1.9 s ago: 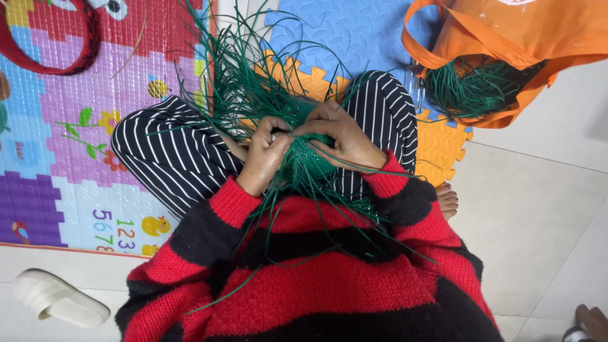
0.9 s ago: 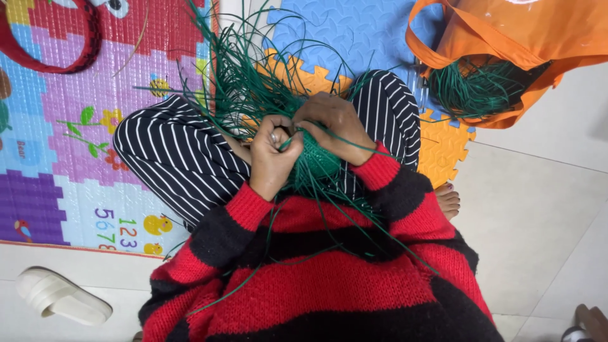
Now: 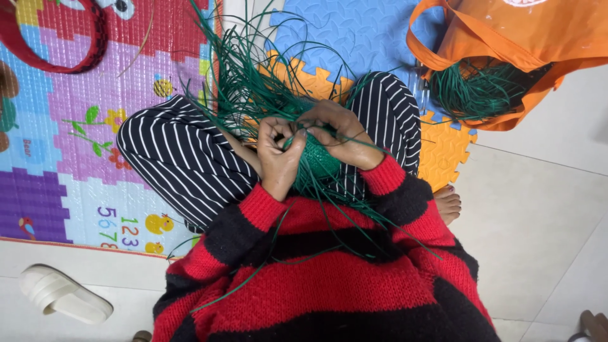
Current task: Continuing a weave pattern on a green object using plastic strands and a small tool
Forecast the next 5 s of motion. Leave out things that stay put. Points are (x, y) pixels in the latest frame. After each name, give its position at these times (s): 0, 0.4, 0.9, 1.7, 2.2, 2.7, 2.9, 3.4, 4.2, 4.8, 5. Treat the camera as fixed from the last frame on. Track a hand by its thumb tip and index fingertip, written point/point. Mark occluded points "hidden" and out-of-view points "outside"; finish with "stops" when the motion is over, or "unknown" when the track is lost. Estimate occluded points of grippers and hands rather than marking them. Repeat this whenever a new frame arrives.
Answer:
green woven basket with loose strands: (315, 159) (316, 157) (317, 134) (313, 145) (310, 150) (313, 151) stops
left hand: (303, 128)/(286, 124) (303, 131)/(297, 128) (293, 122)/(291, 130) (293, 132)/(292, 126) (293, 134)/(292, 127) (297, 127)/(290, 120) (298, 128)/(291, 121) (295, 127)/(291, 124) (301, 129)/(288, 123) (300, 129)/(294, 126) (301, 134)/(299, 129)
right hand: (307, 126)/(301, 124) (305, 128)/(294, 116) (270, 225)/(281, 194) (324, 130)/(312, 122) (297, 121)/(297, 116) (306, 122)/(303, 122) (304, 124)/(302, 122) (306, 126)/(302, 127) (305, 109)/(290, 115) (301, 110)/(294, 111) (304, 125)/(292, 123)

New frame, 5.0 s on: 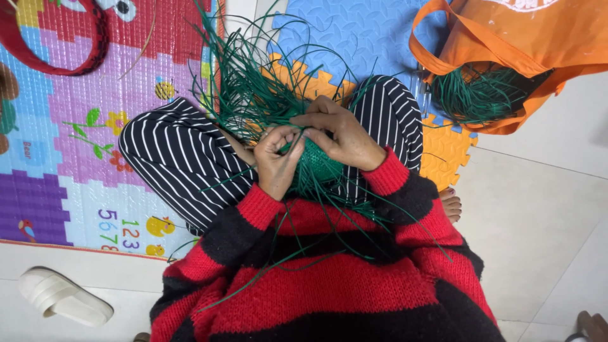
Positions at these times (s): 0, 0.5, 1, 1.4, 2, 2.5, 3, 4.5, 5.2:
green woven basket with loose strands: (315, 160) (311, 164) (316, 143) (316, 151) (314, 149) (308, 147) (317, 150) (305, 144) (309, 144)
clear glass bottle with gold cap: (423, 88) (423, 88) (423, 88) (423, 88) (423, 88) (423, 88) (423, 88) (463, 72) (338, 96)
left hand: (304, 137)/(302, 132) (303, 135)/(297, 133) (294, 127)/(293, 130) (297, 130)/(296, 126) (292, 132)/(292, 129) (286, 145)/(294, 154) (302, 161)/(304, 153) (260, 156)/(250, 133) (275, 128)/(281, 130)
right hand: (307, 129)/(295, 127) (296, 142)/(301, 147) (253, 220)/(265, 212) (322, 136)/(311, 130) (321, 135)/(318, 116) (288, 181)/(312, 111) (274, 102)/(285, 85) (448, 96)/(469, 43) (328, 78)/(327, 80)

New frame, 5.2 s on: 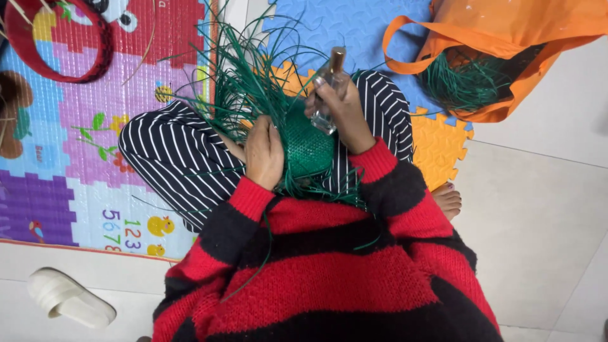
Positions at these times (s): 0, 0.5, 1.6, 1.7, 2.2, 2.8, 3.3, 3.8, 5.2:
clear glass bottle with gold cap: (330, 95) (321, 126) (316, 118) (309, 92) (308, 93) (306, 112) (311, 111) (307, 122) (297, 95)
left hand: (271, 127)/(278, 129) (281, 123)/(287, 138) (280, 121)/(290, 135) (287, 117)/(293, 130) (280, 126)/(289, 137) (284, 119)/(291, 132) (279, 119)/(290, 133) (288, 121)/(285, 136) (278, 113)/(287, 124)
right hand: (319, 78)/(319, 80) (315, 117)/(307, 123) (312, 102)/(298, 117) (303, 78)/(292, 95) (300, 77)/(295, 96) (299, 108)/(289, 117) (308, 105)/(295, 113) (295, 119)/(286, 117) (286, 85)/(283, 106)

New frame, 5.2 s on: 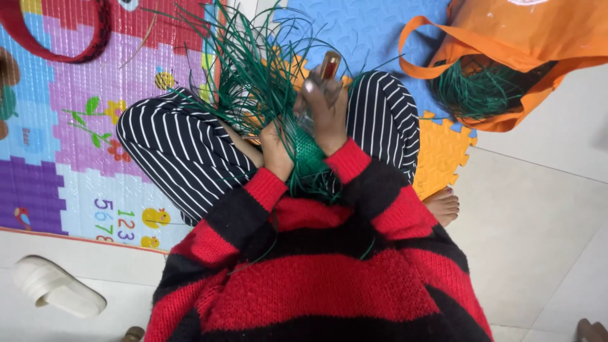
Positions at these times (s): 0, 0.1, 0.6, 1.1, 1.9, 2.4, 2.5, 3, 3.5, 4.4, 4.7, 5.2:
green woven basket with loose strands: (303, 143) (305, 140) (304, 131) (313, 132) (312, 128) (307, 125) (306, 126) (313, 138) (318, 129) (308, 126) (313, 128) (307, 123)
clear glass bottle with gold cap: (317, 93) (331, 95) (329, 131) (344, 160) (337, 168) (317, 143) (326, 141) (366, 122) (301, 205) (341, 99) (362, 143) (344, 124)
left hand: (290, 108)/(298, 119) (289, 108)/(297, 121) (293, 117)/(297, 128) (293, 117)/(300, 127) (288, 112)/(297, 126) (293, 112)/(301, 124) (293, 115)/(300, 128) (295, 120)/(300, 136) (281, 124)/(306, 104) (318, 150)/(302, 118) stops
right hand: (308, 81)/(300, 103) (333, 78)/(317, 92) (311, 126)/(313, 139) (327, 162)/(323, 152) (319, 175)/(318, 159) (304, 155)/(298, 139) (313, 147)/(303, 136) (368, 108)/(353, 113) (284, 233)/(277, 208) (329, 95)/(320, 109) (359, 134)/(367, 129) (332, 122)/(345, 118)

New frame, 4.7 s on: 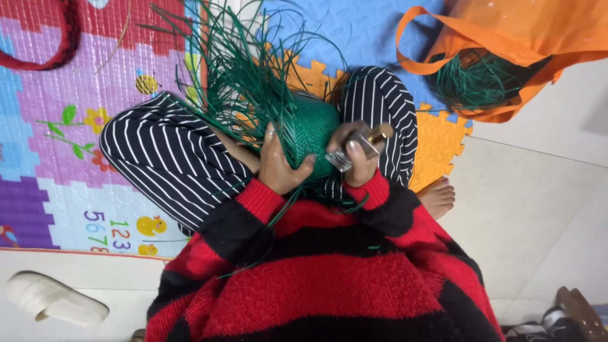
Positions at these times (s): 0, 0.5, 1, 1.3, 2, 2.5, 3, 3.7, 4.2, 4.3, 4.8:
clear glass bottle with gold cap: (355, 150) (336, 132) (322, 97) (354, 129) (331, 85) (341, 82) (349, 87) (354, 138) (337, 90) (347, 105) (354, 109)
right hand: (351, 142)/(359, 135) (324, 131)/(336, 126) (313, 87)/(308, 101) (350, 112)/(330, 129) (322, 68)/(316, 96) (336, 68)/(329, 64) (346, 62)/(341, 79) (336, 135)/(341, 133) (326, 75)/(321, 94) (336, 89)/(329, 109) (347, 90)/(341, 99)

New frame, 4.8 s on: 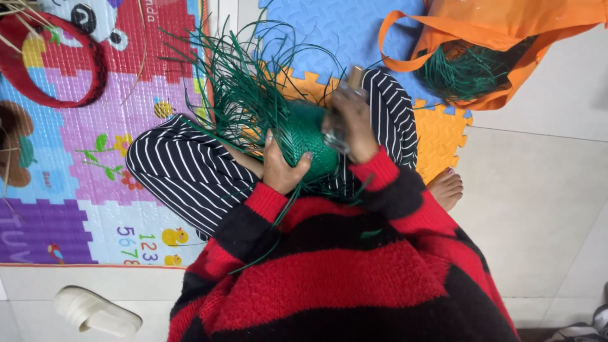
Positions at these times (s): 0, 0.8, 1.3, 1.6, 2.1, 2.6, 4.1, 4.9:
green woven basket with loose strands: (303, 141) (310, 145) (309, 141) (311, 144) (319, 151) (312, 136) (307, 140) (307, 147)
clear glass bottle with gold cap: (344, 112) (347, 127) (347, 141) (349, 145) (354, 131) (358, 119) (414, 93) (330, 118)
left hand: (314, 156)/(294, 130) (301, 128)/(297, 124) (290, 187)/(293, 139) (298, 173)/(295, 133) (300, 162)/(310, 141) (307, 175)/(286, 130) (294, 112)/(285, 124) (305, 147)/(295, 132)
right hand: (334, 95)/(331, 104) (340, 102)/(336, 112) (335, 122)/(330, 123) (328, 128)/(327, 125) (340, 117)/(330, 123) (343, 110)/(336, 102) (499, 45)/(426, 55) (324, 112)/(312, 118)

